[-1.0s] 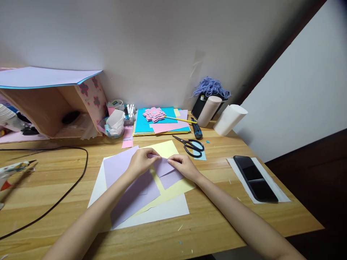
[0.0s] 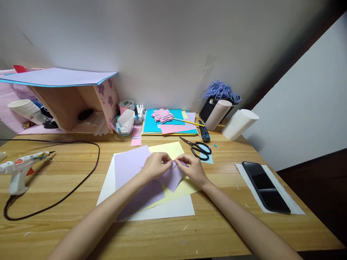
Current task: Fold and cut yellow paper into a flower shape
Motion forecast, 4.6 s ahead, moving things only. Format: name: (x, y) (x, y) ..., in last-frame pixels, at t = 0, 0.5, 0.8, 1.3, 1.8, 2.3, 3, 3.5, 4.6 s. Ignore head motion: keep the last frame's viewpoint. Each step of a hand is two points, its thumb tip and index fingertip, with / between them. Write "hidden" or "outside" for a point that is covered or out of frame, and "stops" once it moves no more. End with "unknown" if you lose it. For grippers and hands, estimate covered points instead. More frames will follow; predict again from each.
small folded purple paper: (172, 176) (172, 164) (177, 171) (171, 159) (168, 145) (159, 134) (163, 138) stops
black scissors: (197, 148) (197, 148) (197, 148) (197, 148) (196, 148) (198, 145) (176, 169) stops
left hand: (171, 161)/(172, 164) (152, 151)/(151, 153) (170, 161)/(169, 164) (164, 152)/(162, 158) (159, 145)/(159, 150) (150, 136)/(150, 141) (155, 139)/(156, 142) (158, 141)/(159, 144) (157, 141)/(159, 144)
right hand: (177, 161)/(175, 162) (183, 154)/(183, 155) (180, 158)/(180, 158) (187, 149)/(187, 151) (204, 152)/(202, 148) (195, 152)/(197, 150) (180, 166)/(170, 178) stops

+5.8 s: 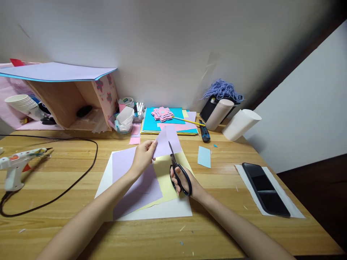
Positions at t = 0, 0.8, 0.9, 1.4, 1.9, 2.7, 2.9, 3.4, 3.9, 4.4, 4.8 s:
small folded purple paper: (165, 143) (168, 145) (168, 145) (164, 151) (162, 154) (163, 157) (164, 159) (165, 159) (157, 158) (156, 159) (155, 161)
black scissors: (176, 168) (177, 167) (177, 167) (176, 168) (176, 170) (175, 170) (176, 170) (177, 171) (170, 165) stops
left hand: (158, 142)/(160, 146) (161, 144)/(163, 149) (161, 144)/(163, 149) (160, 141)/(157, 151) (160, 144)/(154, 154) (162, 145)/(157, 155) (164, 147)/(160, 157) (164, 147)/(161, 156) (157, 142)/(156, 149) (158, 141)/(156, 148) (155, 140)/(155, 147)
right hand: (176, 167)/(171, 175) (177, 166)/(173, 174) (176, 166)/(173, 175) (175, 169)/(174, 177) (177, 169)/(171, 178) (174, 170)/(171, 177) (175, 169)/(170, 178) (173, 169)/(172, 177) (168, 161)/(165, 172) (165, 161)/(165, 171) (164, 162)/(165, 172)

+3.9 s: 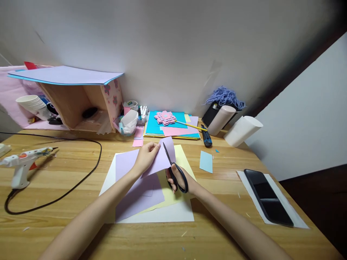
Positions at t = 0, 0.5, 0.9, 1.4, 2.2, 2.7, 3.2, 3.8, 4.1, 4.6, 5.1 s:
small folded purple paper: (160, 161) (159, 161) (159, 164) (159, 166) (158, 166) (159, 167) (158, 163) (158, 165) (165, 171) (174, 157) (170, 150)
black scissors: (173, 168) (172, 166) (172, 167) (172, 168) (172, 167) (172, 168) (182, 160) (194, 158) (181, 164) (193, 158) (184, 165)
left hand: (161, 145)/(159, 152) (161, 145)/(160, 151) (159, 143)/(159, 150) (161, 145)/(160, 152) (161, 145)/(161, 151) (162, 145)/(162, 152) (159, 144)/(158, 152) (158, 147)/(158, 153) (164, 150)/(163, 153) (178, 167)/(174, 169) (175, 158)/(173, 160)
right hand: (172, 164)/(168, 176) (168, 164)/(168, 174) (168, 165)/(167, 175) (168, 164)/(166, 175) (168, 166)/(167, 175) (167, 166)/(168, 174) (180, 156)/(177, 166) (193, 159)/(195, 158) (173, 169)/(178, 166) (189, 155)/(189, 158) (185, 162)/(178, 169)

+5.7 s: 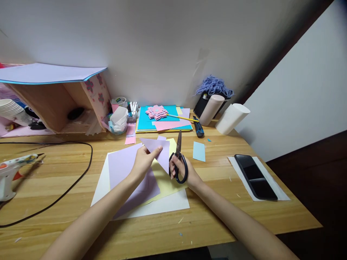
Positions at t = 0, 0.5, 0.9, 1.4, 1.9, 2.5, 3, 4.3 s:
small folded purple paper: (162, 149) (160, 148) (160, 148) (161, 149) (161, 148) (160, 147) (158, 146) (164, 169)
black scissors: (178, 157) (171, 168) (171, 167) (172, 166) (171, 165) (176, 161) (179, 153) (199, 151)
left hand: (162, 147)/(161, 148) (159, 145)/(158, 146) (159, 145)/(158, 146) (160, 146)/(159, 146) (160, 146)/(159, 147) (158, 145)/(158, 146) (157, 143)/(155, 152) unknown
right hand: (174, 157)/(172, 163) (172, 160)/(161, 173) (171, 160)/(163, 174) (170, 160)/(165, 172) (167, 162)/(165, 170) (179, 154)/(170, 166) (174, 152)/(173, 157) (169, 160)/(170, 155)

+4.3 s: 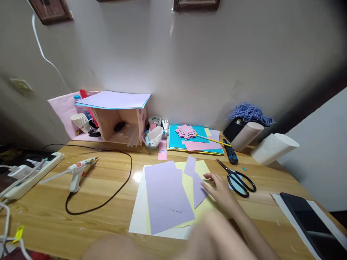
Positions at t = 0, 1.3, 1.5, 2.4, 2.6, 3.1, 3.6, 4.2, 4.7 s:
small folded purple paper: (198, 191) (214, 184) stops
small purple paper strip: (190, 165) (182, 147) (165, 145) (163, 148) stops
large purple paper sheet: (168, 200) (168, 200) (168, 200) (168, 200) (164, 201) (162, 200) (165, 194) (187, 144) (198, 134)
medium purple paper piece: (165, 186) (165, 186) (165, 186) (173, 188) (180, 184) (170, 192) (177, 178) (191, 136) hidden
pink paper flower on yellow stick: (186, 132) (186, 132) (186, 132) (186, 132) (186, 132) (186, 132) (186, 132) (190, 113) (183, 129)
right hand: (204, 183)/(204, 178) (183, 147)/(181, 147) (166, 143)/(169, 142) (175, 180)/(175, 169) (188, 171)/(187, 168) (175, 180)/(177, 177) (202, 141)/(199, 139) (216, 128)/(215, 128) (211, 138)/(209, 138)

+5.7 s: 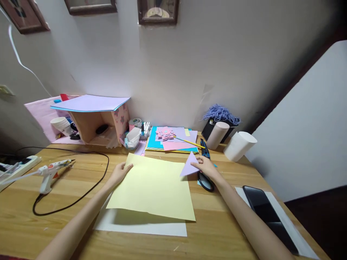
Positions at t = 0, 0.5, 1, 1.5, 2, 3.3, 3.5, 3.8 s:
small folded purple paper: (190, 166) (168, 149) (168, 149) (168, 149) hidden hidden hidden hidden
yellow paper sheet: (154, 186) (150, 190) (153, 174) (145, 181) (148, 170) (151, 156) (150, 158) (148, 161)
left hand: (134, 165)/(134, 167) (131, 167)/(132, 167) (130, 167)/(132, 167) (135, 167)/(141, 167) (141, 154)/(146, 153) (142, 137)/(145, 142) stops
right hand: (191, 164)/(193, 161) (185, 145)/(185, 147) (182, 175)/(178, 170) (158, 200)/(144, 183) (156, 158)/(163, 142) (165, 139)/(166, 138) (163, 141)/(165, 139) (162, 142)/(163, 141)

